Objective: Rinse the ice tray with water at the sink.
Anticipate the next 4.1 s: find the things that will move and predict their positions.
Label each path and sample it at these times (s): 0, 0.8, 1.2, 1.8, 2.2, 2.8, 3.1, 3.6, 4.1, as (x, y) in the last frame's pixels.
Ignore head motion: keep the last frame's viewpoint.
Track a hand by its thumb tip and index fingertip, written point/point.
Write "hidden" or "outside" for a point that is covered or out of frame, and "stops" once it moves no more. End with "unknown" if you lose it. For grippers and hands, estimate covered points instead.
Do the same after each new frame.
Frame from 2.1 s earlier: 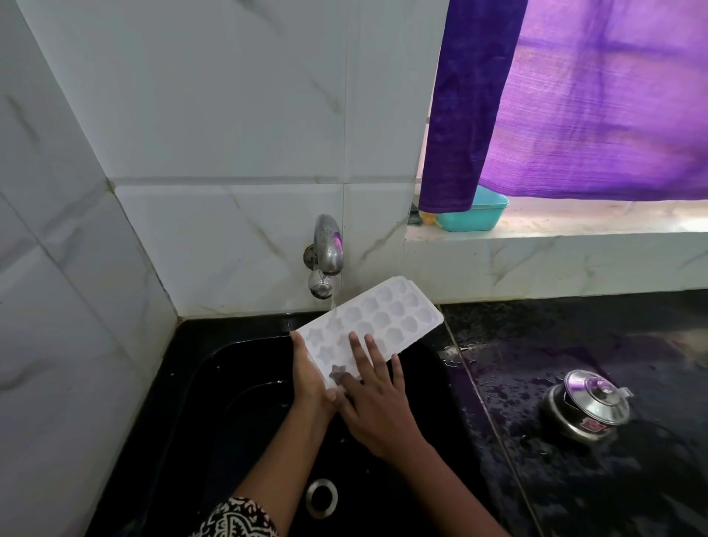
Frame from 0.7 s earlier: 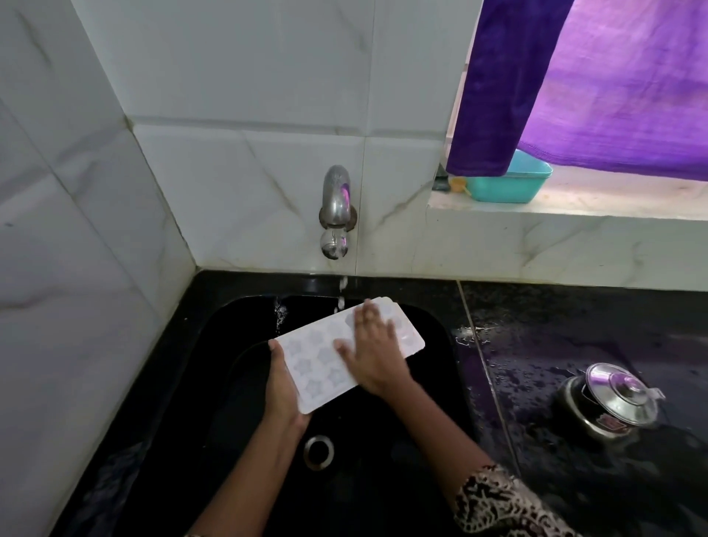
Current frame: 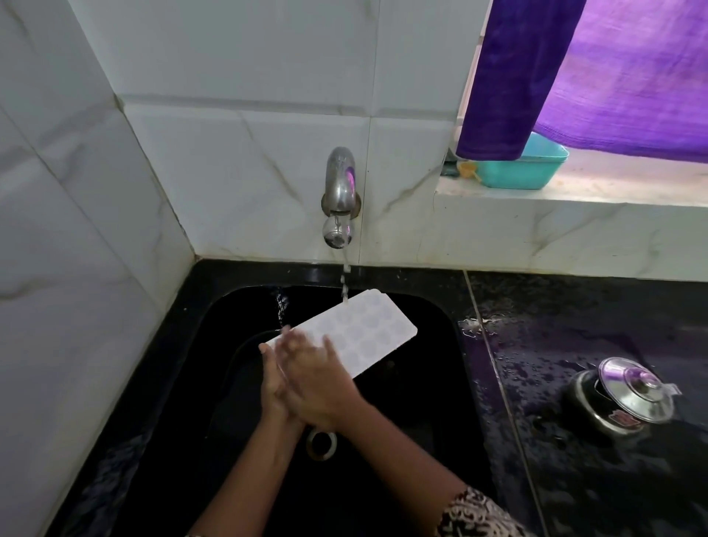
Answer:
white ice tray: (341, 344) (366, 341) (395, 351) (358, 327) (281, 333) (390, 315) (363, 326) (370, 315) (297, 335)
left hand: (268, 344)/(302, 339) (296, 347)/(333, 347) (341, 358)/(352, 354) (292, 328)/(289, 312) (213, 354)/(205, 325) (314, 318)/(331, 316) (294, 325)/(291, 314) (310, 326)/(301, 300) (231, 355)/(225, 334)
right hand: (273, 380)/(285, 335) (413, 312)/(405, 299) (448, 354)/(429, 337) (417, 348)/(428, 322) (352, 338)/(353, 316) (462, 318)/(457, 301) (419, 324)/(426, 314) (441, 321)/(452, 296) (364, 318)/(367, 306)

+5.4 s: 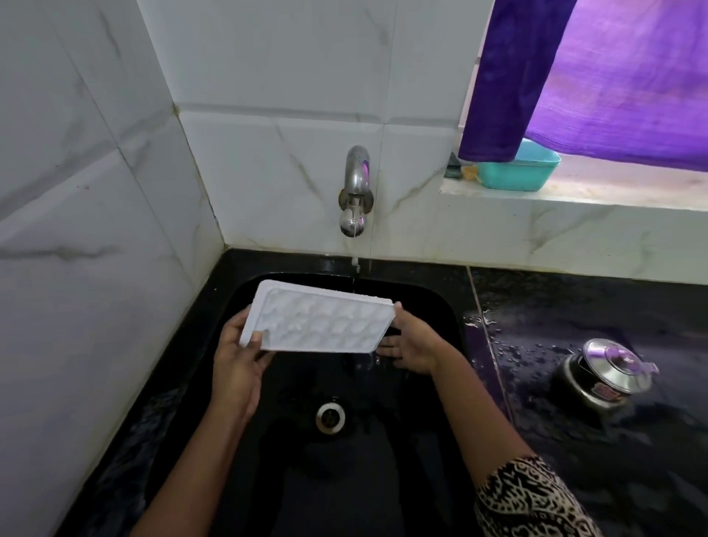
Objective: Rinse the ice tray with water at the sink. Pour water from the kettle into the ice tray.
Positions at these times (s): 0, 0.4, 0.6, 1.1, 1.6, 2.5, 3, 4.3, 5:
white ice tray: (319, 320) (341, 341) (353, 372) (339, 400) (351, 414) (651, 498) (643, 492) stops
small steel kettle: (604, 375) (604, 375) (604, 375) (604, 375) (604, 375) (604, 375) (604, 375) (672, 385) (699, 456)
left hand: (262, 331)/(258, 309) (256, 319)/(285, 319) (294, 372)/(308, 353) (301, 371)/(285, 377) (303, 393)/(287, 396) outside/(576, 465) outside/(543, 439) outside/(539, 439) outside/(545, 438)
right hand: (396, 301)/(372, 321) (424, 339)/(413, 331) (410, 357)/(404, 371) (387, 407)/(409, 404) (409, 414)/(438, 410) outside outside outside outside

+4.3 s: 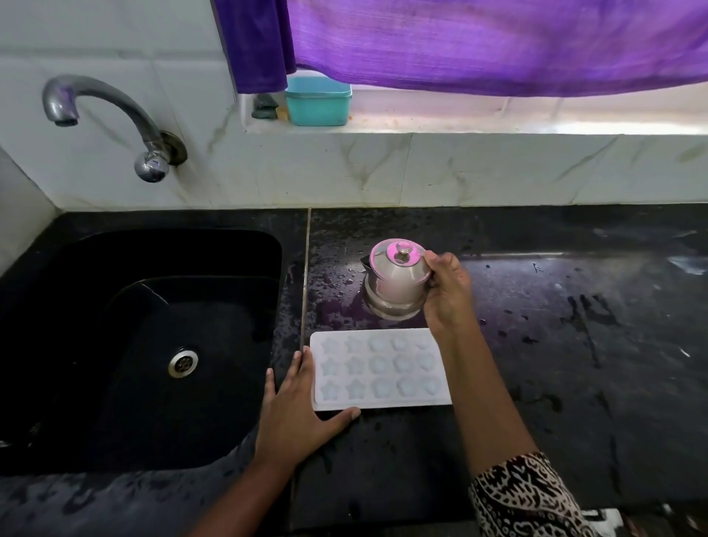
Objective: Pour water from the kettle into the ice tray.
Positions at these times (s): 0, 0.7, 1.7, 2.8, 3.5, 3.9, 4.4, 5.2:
small steel kettle: (397, 278) (396, 329) (380, 326) (377, 325) (377, 326) (375, 325) (375, 324) (399, 327)
right hand: (423, 254)/(436, 269) (416, 299)/(432, 314) (388, 294)/(403, 306) (381, 290)/(392, 300) (381, 288)/(391, 300) (379, 288)/(390, 299) (380, 286)/(391, 298) (405, 290)/(418, 302)

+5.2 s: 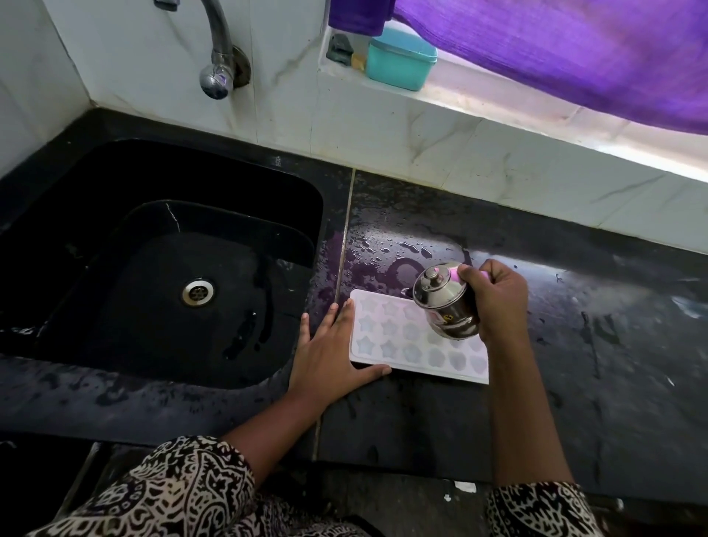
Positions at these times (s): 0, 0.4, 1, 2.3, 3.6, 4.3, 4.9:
small steel kettle: (448, 301) (450, 302) (454, 302) (428, 292) (484, 310) (486, 310) (496, 303)
right hand: (463, 268)/(479, 282) (464, 267)/(478, 281) (467, 266)/(481, 279) (442, 258)/(452, 270) (504, 277)/(524, 294) (507, 275)/(524, 292) (520, 277)/(536, 291)

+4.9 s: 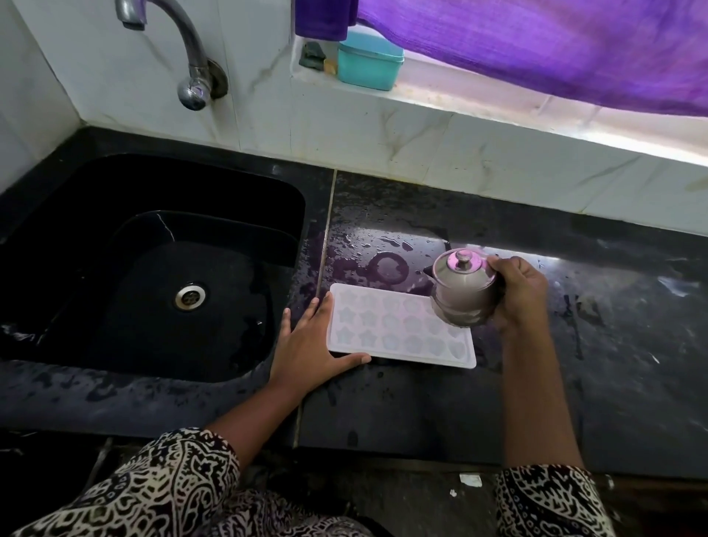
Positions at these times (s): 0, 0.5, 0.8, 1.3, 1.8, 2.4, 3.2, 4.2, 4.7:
small steel kettle: (465, 287) (479, 293) (480, 290) (484, 288) (484, 287) (483, 285) (502, 295) stops
right hand: (486, 260)/(500, 272) (495, 265)/(512, 275) (493, 258)/(510, 268) (496, 255)/(513, 267) (494, 253)/(513, 265) (494, 252)/(512, 264) (514, 263)/(534, 275) (516, 259)/(535, 271) (516, 258)/(535, 270)

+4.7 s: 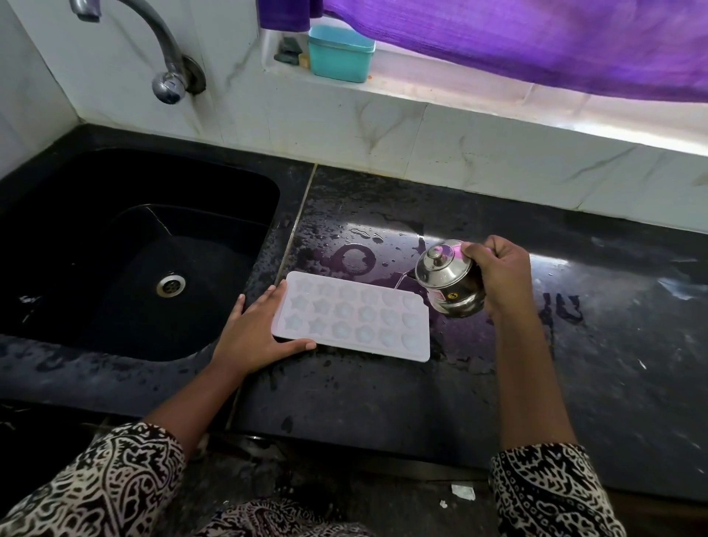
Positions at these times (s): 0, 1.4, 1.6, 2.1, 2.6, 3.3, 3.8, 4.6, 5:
small steel kettle: (451, 279) (468, 291) (470, 290) (473, 291) (472, 291) (421, 273) (357, 271) (348, 264) (345, 264)
right hand: (465, 245)/(480, 256) (487, 260)/(499, 272) (489, 260)/(503, 273) (493, 259)/(508, 272) (493, 258)/(507, 273) (445, 245)/(457, 256) (369, 237)/(383, 248) (356, 231)/(371, 242) (355, 230)/(367, 240)

